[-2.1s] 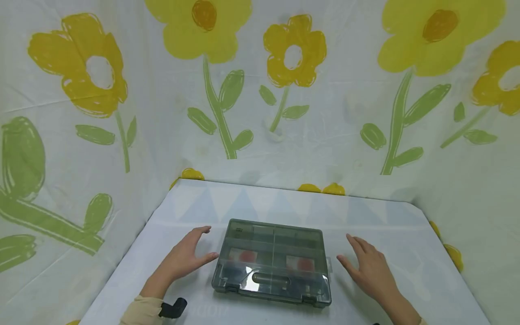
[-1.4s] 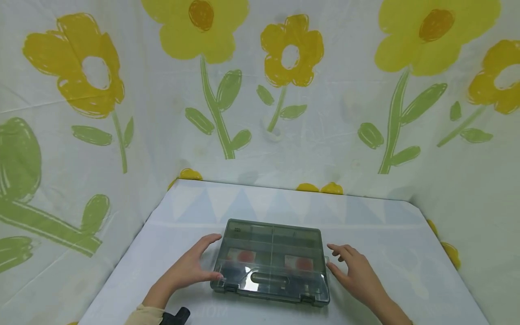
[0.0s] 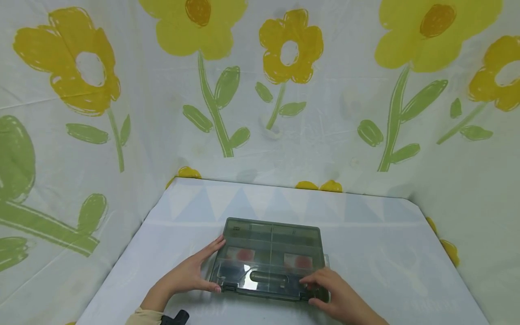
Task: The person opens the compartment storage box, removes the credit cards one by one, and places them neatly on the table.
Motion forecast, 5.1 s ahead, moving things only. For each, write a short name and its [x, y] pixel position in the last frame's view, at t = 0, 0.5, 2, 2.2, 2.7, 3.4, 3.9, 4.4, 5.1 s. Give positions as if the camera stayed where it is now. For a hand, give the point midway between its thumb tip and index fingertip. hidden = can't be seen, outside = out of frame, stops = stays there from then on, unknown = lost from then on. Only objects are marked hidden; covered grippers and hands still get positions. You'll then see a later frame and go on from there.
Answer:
right hand: [303, 295] [303, 302] [301, 313] [300, 314] [298, 311] [289, 302] [268, 295] [249, 294] [231, 295]

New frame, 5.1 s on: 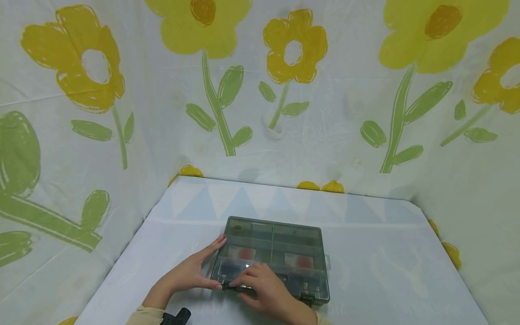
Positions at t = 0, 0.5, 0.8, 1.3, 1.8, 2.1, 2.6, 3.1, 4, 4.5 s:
right hand: [232, 293] [229, 292] [228, 292] [227, 295] [226, 301] [226, 303] [227, 303] [243, 300] [275, 293] [296, 285]

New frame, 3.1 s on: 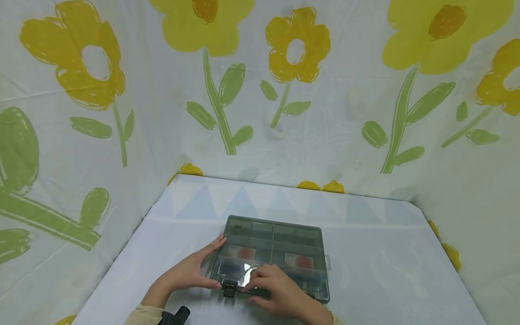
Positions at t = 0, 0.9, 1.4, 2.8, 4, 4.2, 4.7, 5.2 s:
left hand: [222, 262] [222, 261] [222, 262] [220, 263] [220, 261] [219, 259] [218, 242] [219, 226]
right hand: [243, 299] [275, 293] [296, 285] [319, 283] [321, 280] [322, 276] [328, 263] [333, 246]

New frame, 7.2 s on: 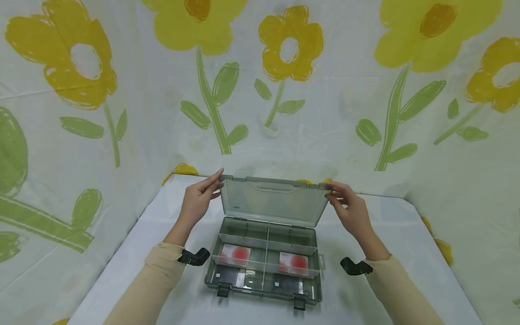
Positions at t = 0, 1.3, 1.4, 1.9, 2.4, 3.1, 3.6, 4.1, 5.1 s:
left hand: [219, 177] [225, 189] [225, 190] [226, 195] [226, 199] [227, 203] [228, 205] [229, 208] unknown
right hand: [327, 192] [323, 196] [322, 198] [318, 203] [316, 206] [313, 210] [311, 212] [310, 216] [308, 221]

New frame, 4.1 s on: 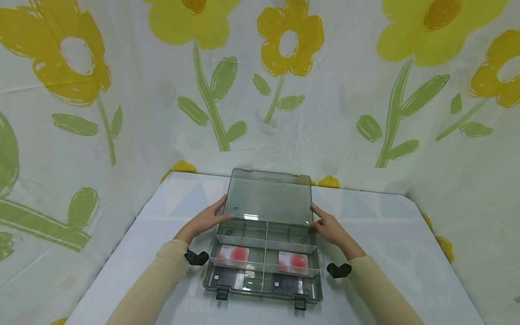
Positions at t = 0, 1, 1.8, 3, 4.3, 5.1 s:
right hand: [310, 214] [308, 218] [310, 220] [314, 229] [309, 241] [300, 251]

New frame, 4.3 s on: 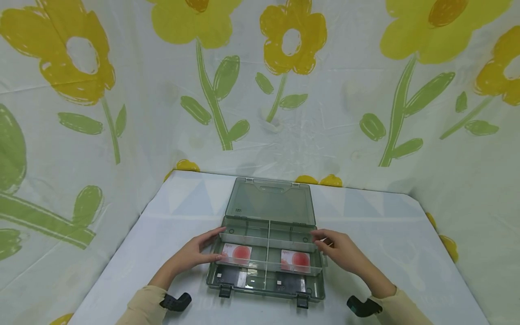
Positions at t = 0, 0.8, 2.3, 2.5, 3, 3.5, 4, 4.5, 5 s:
white and red credit card: [296, 261] [296, 261] [291, 261] [286, 261] [282, 260] stops
right hand: [312, 239] [302, 249] [291, 264] [288, 264] [289, 256] [294, 256] stops

